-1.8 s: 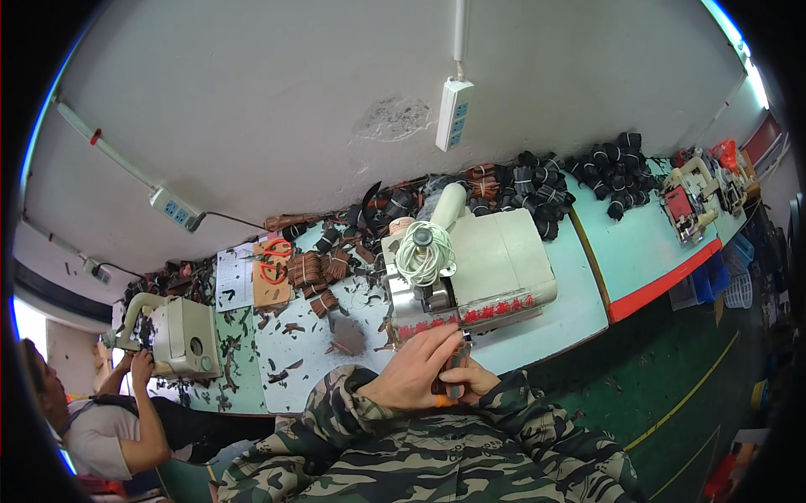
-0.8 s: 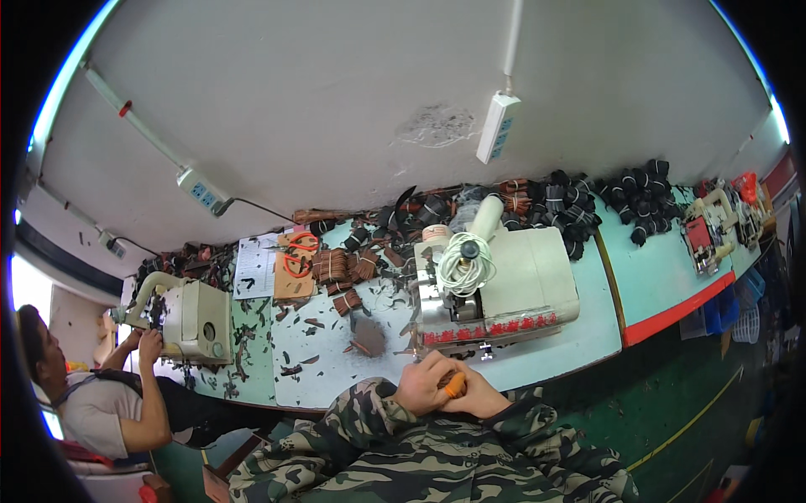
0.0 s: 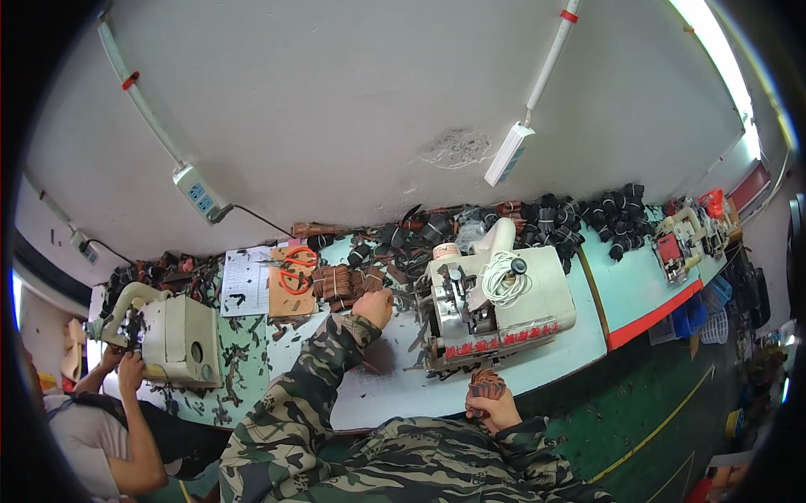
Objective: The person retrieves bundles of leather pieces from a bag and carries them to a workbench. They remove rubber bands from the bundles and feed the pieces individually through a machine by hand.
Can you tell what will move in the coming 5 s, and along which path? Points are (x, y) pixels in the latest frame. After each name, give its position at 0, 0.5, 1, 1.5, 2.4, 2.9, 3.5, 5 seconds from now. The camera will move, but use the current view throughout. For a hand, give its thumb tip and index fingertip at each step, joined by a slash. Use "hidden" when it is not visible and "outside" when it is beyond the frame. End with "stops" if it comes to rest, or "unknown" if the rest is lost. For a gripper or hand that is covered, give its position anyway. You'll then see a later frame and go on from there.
bundle of brown leather pieces: (485, 387) (467, 366) (496, 375) (521, 381) (517, 371) (567, 328) (554, 313) (401, 387)
left hand: (384, 304)/(384, 303) (440, 356)/(448, 336) (481, 384)/(476, 382) (381, 277)/(385, 273) (387, 317)/(382, 312) (364, 262)/(366, 262) (349, 364)/(352, 362) (362, 335)/(357, 335)
right hand: (468, 401)/(470, 389) (447, 383)/(449, 366) (484, 408)/(477, 398) (512, 396)/(509, 392) (511, 380)/(508, 374) (557, 333)/(561, 331) (551, 331)/(559, 310) (404, 386)/(400, 398)

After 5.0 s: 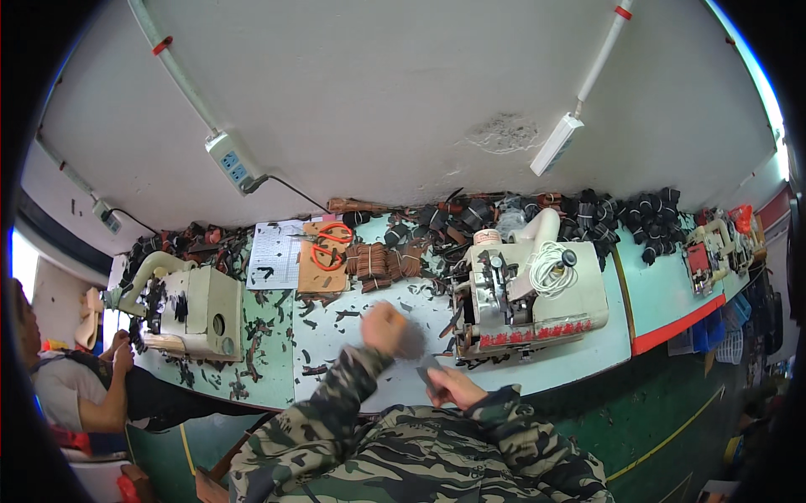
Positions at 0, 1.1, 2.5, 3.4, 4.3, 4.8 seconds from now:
bundle of brown leather pieces: (429, 373) (409, 328) (433, 321) (415, 319) (416, 308) (416, 308)
left hand: (394, 317)/(389, 316) (408, 263)/(409, 257) (368, 295)/(367, 278) (404, 351)/(400, 329) (396, 347)/(389, 349) (399, 347)/(398, 348)
right hand: (432, 373)/(427, 384) (410, 340)/(421, 315) (405, 358)/(406, 355) (415, 359)/(428, 334) (407, 353)/(413, 340) (401, 363)/(405, 353)

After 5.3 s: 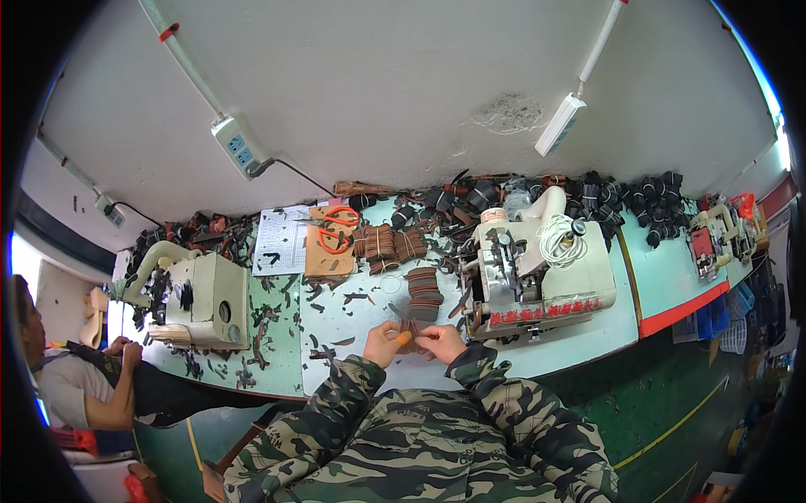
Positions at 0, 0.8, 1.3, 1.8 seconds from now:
left hand: (404, 334)/(404, 332) (395, 319)/(396, 303) (375, 357)/(376, 351) (398, 320)/(402, 311)
right hand: (415, 341)/(415, 338) (427, 347)/(432, 337) (404, 346)/(407, 341) (407, 338)/(406, 335)

